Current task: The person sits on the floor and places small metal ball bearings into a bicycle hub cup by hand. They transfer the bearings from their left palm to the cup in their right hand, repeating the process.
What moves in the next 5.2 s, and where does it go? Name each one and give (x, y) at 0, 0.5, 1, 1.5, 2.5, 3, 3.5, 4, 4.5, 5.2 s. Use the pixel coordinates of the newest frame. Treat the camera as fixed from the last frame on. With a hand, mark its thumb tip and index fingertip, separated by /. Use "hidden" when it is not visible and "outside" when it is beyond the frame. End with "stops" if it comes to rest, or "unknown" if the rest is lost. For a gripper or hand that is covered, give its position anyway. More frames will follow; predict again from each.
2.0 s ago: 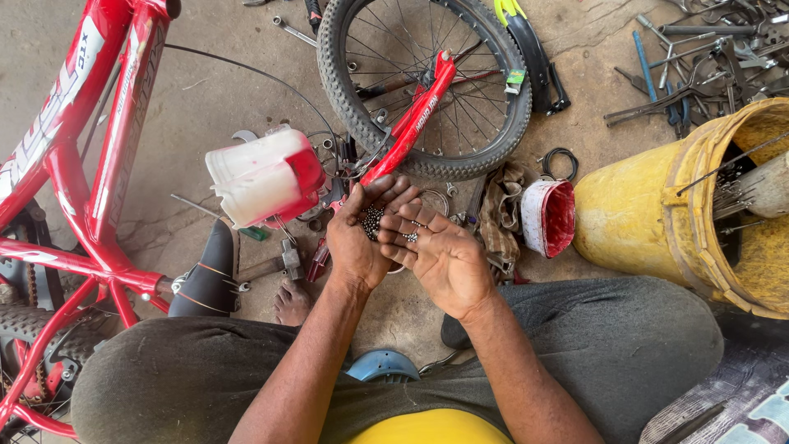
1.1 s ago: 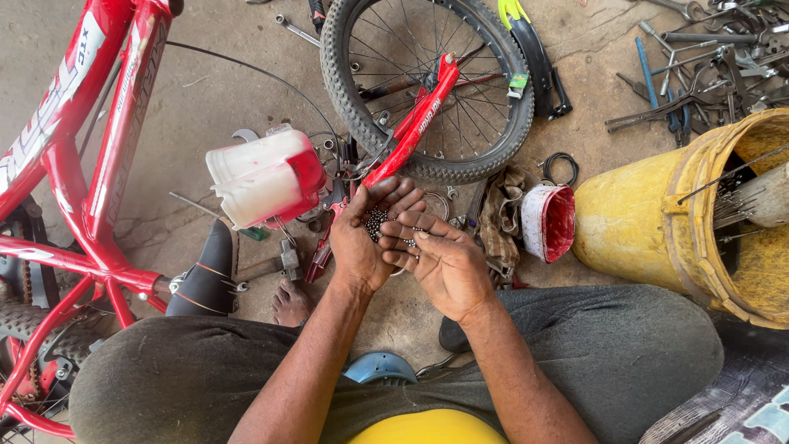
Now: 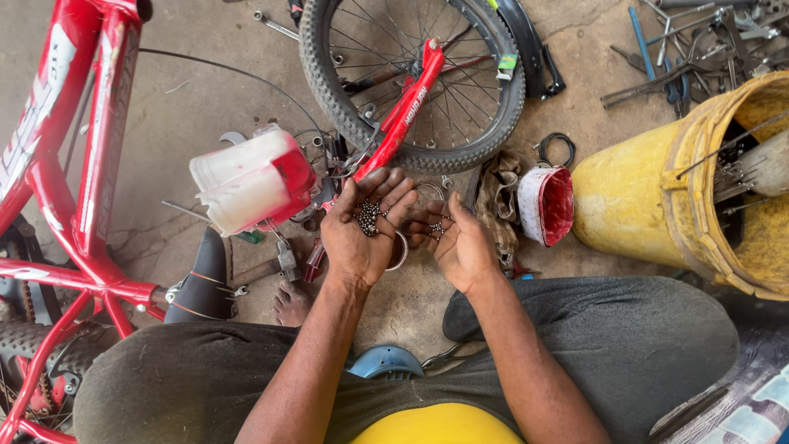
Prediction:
few small steel ball bearings: (436, 228) (455, 216) (442, 222) (440, 222) (445, 226) (449, 228) (451, 228) (403, 264) (394, 268) (399, 258)
right hand: (459, 193)/(430, 206) (470, 198)/(452, 191) (449, 217)/(439, 197) (456, 206)/(433, 195) (467, 194)/(440, 201) (464, 207)/(447, 203) (463, 204)/(446, 205) (406, 224)/(386, 246) (394, 266)/(376, 255) (405, 258)/(385, 241)

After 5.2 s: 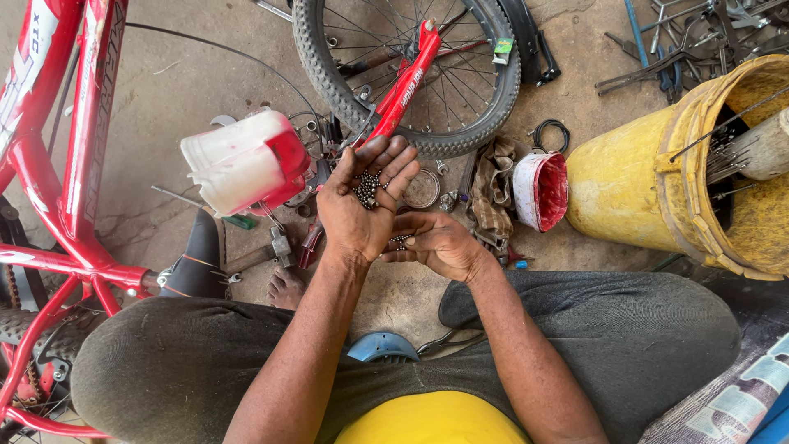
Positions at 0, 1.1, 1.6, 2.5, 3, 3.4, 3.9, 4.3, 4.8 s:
few small steel ball bearings: (401, 241) (416, 221) (445, 206) (432, 211) (421, 231) (425, 228) (457, 212) (466, 203) (422, 223)
left hand: (342, 150)/(383, 141) (341, 150)/(382, 142) (356, 150)/(394, 144) (346, 151)/(385, 142) (338, 151)/(379, 142) (333, 167)/(374, 156) (351, 161)/(391, 152) (351, 156)/(390, 147) (341, 157)/(381, 148)
right hand: (407, 240)/(387, 224) (449, 180)/(405, 202) (468, 176)/(442, 185) (447, 184)/(425, 189) (441, 208)/(410, 201) (439, 216)/(420, 203) (467, 197)/(459, 182) (480, 189)/(471, 175) (461, 190)/(415, 198)

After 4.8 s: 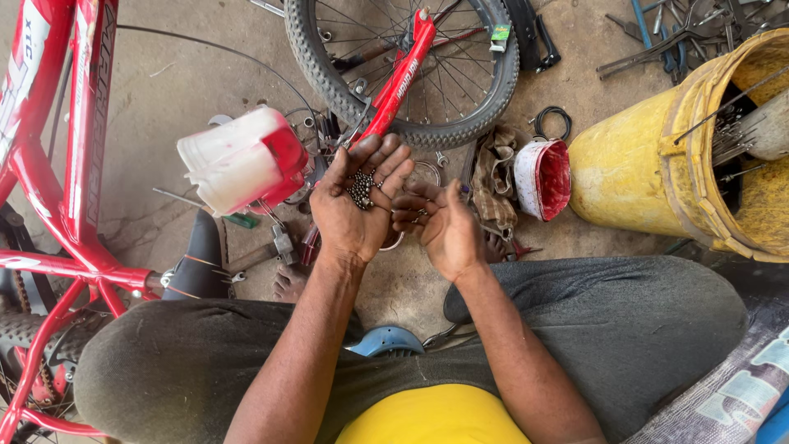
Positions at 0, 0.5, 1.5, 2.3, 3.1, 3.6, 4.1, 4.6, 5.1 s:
few small steel ball bearings: (420, 216) (401, 241) (396, 241) (398, 237) (429, 214) (412, 219) (405, 223) stops
right hand: (458, 181)/(413, 191) (400, 222)/(387, 215) (401, 234)/(384, 216) (405, 230)/(387, 211) (435, 195)/(425, 181) (419, 220)/(404, 193) (410, 213)/(399, 200) (408, 221)/(397, 202) (434, 191)/(395, 204)

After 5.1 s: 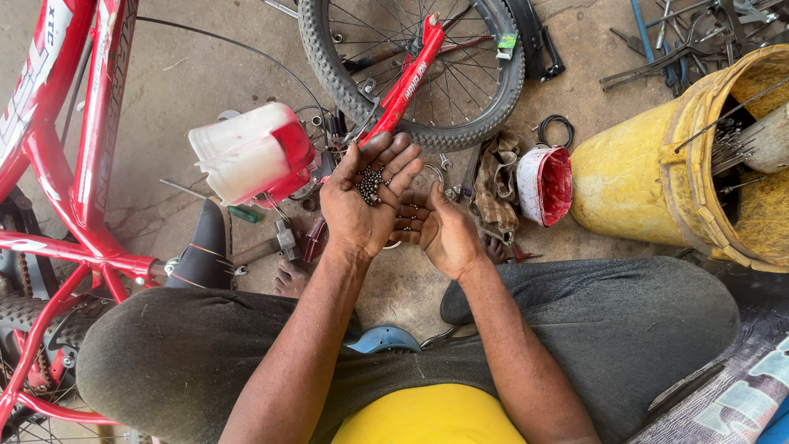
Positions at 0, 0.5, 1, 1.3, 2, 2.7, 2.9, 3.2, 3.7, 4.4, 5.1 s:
pile of small steel ball bearings: (370, 186) (367, 185) (368, 185) (368, 185) (372, 188) (376, 188) (377, 187) (378, 190) (371, 186) (370, 192) (358, 197)
few small steel ball bearings: (411, 222) (408, 223) (407, 223) (407, 223) hidden hidden hidden (431, 209) (425, 207) (451, 217) (461, 169)
left hand: (346, 146)/(387, 138) (343, 146)/(383, 138) (345, 146)/(384, 138) (345, 146)/(383, 138) (350, 148)/(387, 142) (357, 149)/(394, 144) (357, 151)/(394, 144) (356, 152)/(394, 143) (349, 147)/(387, 140) (344, 150)/(385, 141) (334, 163)/(369, 156)
right hand: (440, 186)/(401, 198) (414, 214)/(398, 196) (417, 205)/(400, 195) (418, 203)/(402, 193) (454, 177)/(441, 186) (493, 168)/(467, 183) (484, 171)/(466, 182) (443, 183)/(420, 194) (439, 197)/(409, 185) (445, 220)/(428, 202) (483, 147)/(449, 153)

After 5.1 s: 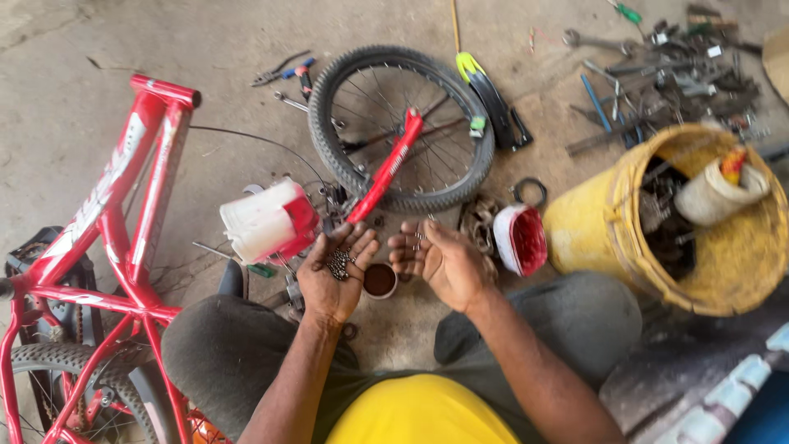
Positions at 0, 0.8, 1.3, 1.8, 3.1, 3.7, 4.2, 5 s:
pile of small steel ball bearings: (339, 263) (336, 218) (330, 222) (331, 227) (331, 229) (327, 228) (330, 229) (318, 220)
few small steel ball bearings: (418, 242) (423, 242) (414, 215) (400, 229) hidden hidden (418, 232) (388, 226)
left hand: (318, 235)/(349, 228) (317, 185)/(352, 182) (310, 191)/(344, 186) (314, 196)/(348, 193) (312, 196)/(346, 191) (308, 194)/(345, 188) (313, 193)/(348, 189) (298, 186)/(333, 181)
right hand: (434, 224)/(408, 229) (427, 218)/(405, 226) (414, 224)/(398, 211) (408, 220)/(390, 213) (405, 219)/(392, 221) (406, 228)/(408, 246) (417, 206)/(411, 227) (387, 231)/(369, 216)

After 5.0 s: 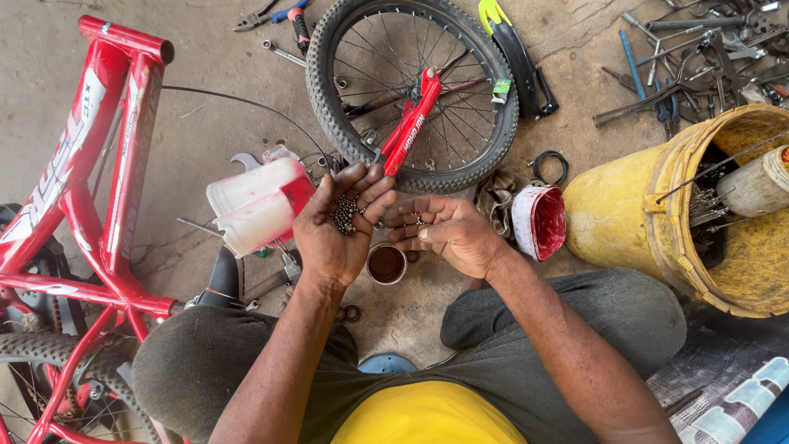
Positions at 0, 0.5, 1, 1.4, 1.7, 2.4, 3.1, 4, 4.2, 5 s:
pile of small steel ball bearings: (344, 215) (350, 217) (350, 218) (352, 217) (353, 216) (352, 218) (371, 221) (366, 223) (364, 221) (359, 222)
few small steel ball bearings: (419, 221) (421, 208) (419, 209) (419, 209) (418, 210) (443, 224) (462, 234) (435, 232) (432, 233) hidden
left hand: (320, 177)/(359, 171) (327, 179)/(368, 172) (327, 179)/(368, 174) (330, 179)/(370, 174) (332, 180)/(370, 172) (333, 181)/(371, 176) (354, 183)/(391, 180) (348, 185)/(386, 184) (345, 185)/(384, 181) (339, 185)/(380, 178)
right hand: (419, 227)/(397, 208) (437, 185)/(403, 203) (426, 218)/(401, 204) (420, 212)/(402, 203) (418, 210)/(400, 203) (423, 203)/(403, 200) (463, 199)/(453, 229) (459, 187)/(420, 217) (454, 189)/(414, 216) (426, 221)/(408, 215)

